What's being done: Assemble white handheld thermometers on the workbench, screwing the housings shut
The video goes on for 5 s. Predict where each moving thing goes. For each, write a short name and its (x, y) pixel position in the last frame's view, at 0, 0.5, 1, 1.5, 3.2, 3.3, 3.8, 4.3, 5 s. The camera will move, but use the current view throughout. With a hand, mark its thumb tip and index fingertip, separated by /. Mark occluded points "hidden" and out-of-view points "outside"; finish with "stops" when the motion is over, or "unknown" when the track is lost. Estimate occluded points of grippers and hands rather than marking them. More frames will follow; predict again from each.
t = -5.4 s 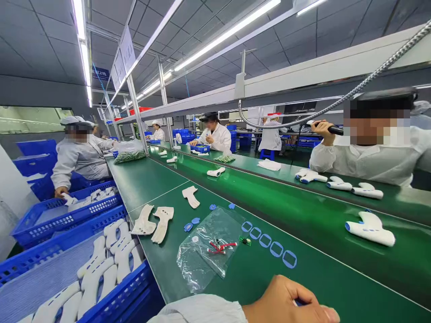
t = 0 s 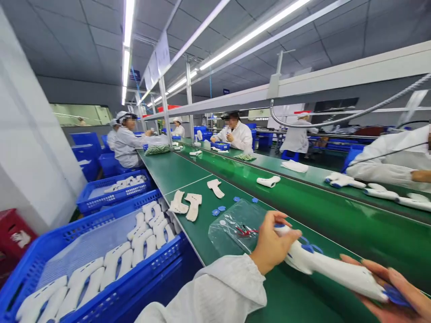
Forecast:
white and blue handheld thermometer: (327, 266) (316, 321) outside outside (305, 288) (308, 290) (323, 300) (348, 317) (331, 303)
left hand: (299, 234)/(290, 220) (341, 283)/(347, 283) (357, 298)/(344, 289) (361, 303)/(352, 296) outside unknown

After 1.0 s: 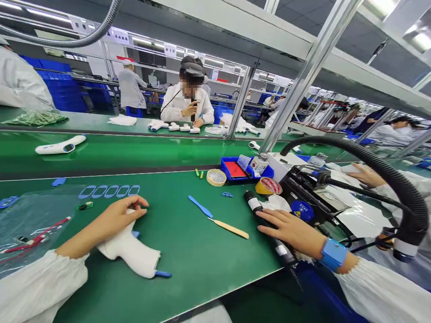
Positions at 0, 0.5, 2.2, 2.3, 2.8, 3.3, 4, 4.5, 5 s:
white and blue handheld thermometer: (131, 251) (137, 251) (133, 227) (133, 228) (129, 233) (122, 240) (109, 244) (100, 251) (100, 247)
black electric screwdriver: (268, 226) (249, 198) hidden hidden hidden (258, 235) hidden hidden (224, 214)
pair of green batteries: (199, 173) (199, 173) (199, 173) (199, 173) (199, 173) (199, 173) (191, 178) (185, 182) (157, 185)
left hand: (148, 209)/(147, 207) (147, 211)/(147, 209) (155, 253)/(160, 245) unknown
right hand: (280, 224)/(258, 228) (298, 182)/(271, 163) unknown

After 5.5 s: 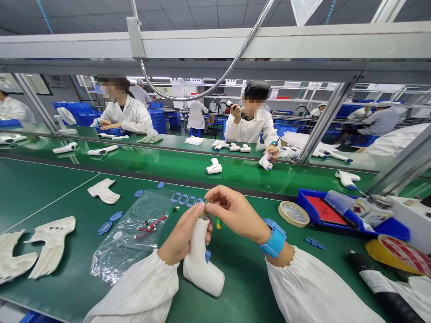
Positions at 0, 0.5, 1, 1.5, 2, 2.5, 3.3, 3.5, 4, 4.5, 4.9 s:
white and blue handheld thermometer: (201, 258) (200, 264) (196, 262) (192, 252) (188, 245) (192, 229) (184, 259) (182, 272) (186, 246) (186, 223) (192, 206)
pair of green batteries: (212, 219) (206, 220) (203, 214) hidden hidden hidden hidden hidden hidden hidden hidden
left hand: (205, 202)/(208, 215) (199, 199)/(207, 219) (191, 196)/(209, 217) (195, 217)/(208, 223) (193, 214)/(202, 207) (227, 278)/(232, 255) (160, 210)/(182, 222) (160, 207)/(180, 231) (167, 207)/(182, 213) (177, 235)/(171, 218) (174, 222)/(165, 201)
right hand: (206, 206)/(205, 200) (202, 203)/(208, 195) (198, 215)/(202, 215) (192, 213)/(180, 212) (194, 217)/(184, 207) (189, 230)/(185, 232) (177, 268)/(172, 262) (174, 282)/(168, 274) (186, 263)/(190, 262) (207, 221)/(206, 216) (201, 224)/(206, 218)

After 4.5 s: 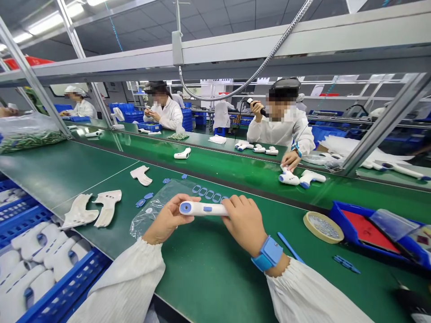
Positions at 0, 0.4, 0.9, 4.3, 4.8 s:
white and blue handheld thermometer: (204, 209) (210, 196) (233, 167) hidden hidden
left hand: (196, 217)/(192, 202) (194, 206)/(188, 188) (202, 215)/(203, 214) (93, 259)/(96, 252) (40, 266)/(60, 253)
right hand: (223, 212)/(223, 208) (217, 213)/(222, 209) (230, 175)/(234, 170) unknown

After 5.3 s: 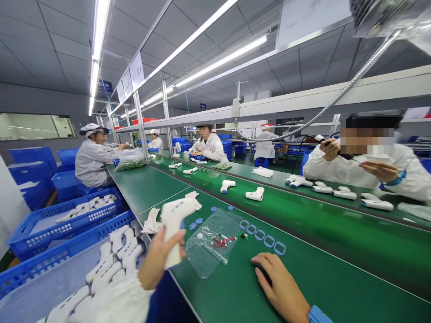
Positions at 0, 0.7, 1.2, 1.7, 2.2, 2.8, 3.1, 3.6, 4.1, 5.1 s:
white and blue handheld thermometer: (174, 226) (274, 237) (276, 239) (277, 242) (277, 236) (272, 238) (270, 235) (272, 242) (278, 245) (317, 304)
small piece of beige tape: hidden hidden hidden hidden hidden hidden (294, 264) (299, 265) (402, 311) hidden
left hand: (187, 230)/(179, 230) (286, 237)/(279, 238) (289, 241)/(280, 241) (291, 242)/(280, 241) (285, 236)/(281, 238) (282, 235)/(282, 241) (281, 235)/(281, 241) (282, 235)/(278, 244) (291, 243)/(286, 249) (353, 322)/(326, 292)
right hand: (257, 268)/(250, 265) (285, 269)/(282, 257) unknown

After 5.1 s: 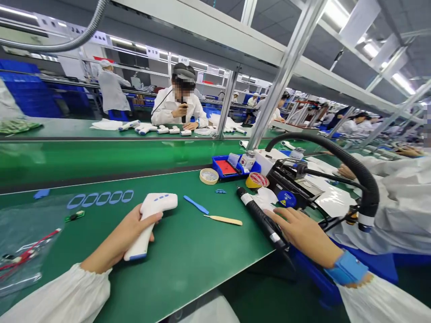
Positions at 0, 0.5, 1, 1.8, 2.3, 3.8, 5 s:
white and blue handheld thermometer: (150, 221) (153, 219) (153, 220) (151, 221) (142, 220) (144, 229) (149, 220)
black electric screwdriver: (264, 222) (272, 189) (219, 153) (218, 153) (189, 160) (138, 203) (204, 226)
left hand: (165, 213)/(157, 206) (159, 218)/(151, 199) (154, 218)/(150, 199) (150, 213)/(152, 203) (155, 219)/(156, 208) (145, 260)/(152, 228) (151, 240)/(143, 208)
right hand: (284, 221)/(265, 214) (258, 187)/(261, 176) (217, 141)/(220, 143) (216, 143)/(219, 145) (207, 143)/(189, 147) (126, 208)/(128, 193) (210, 215)/(202, 173)

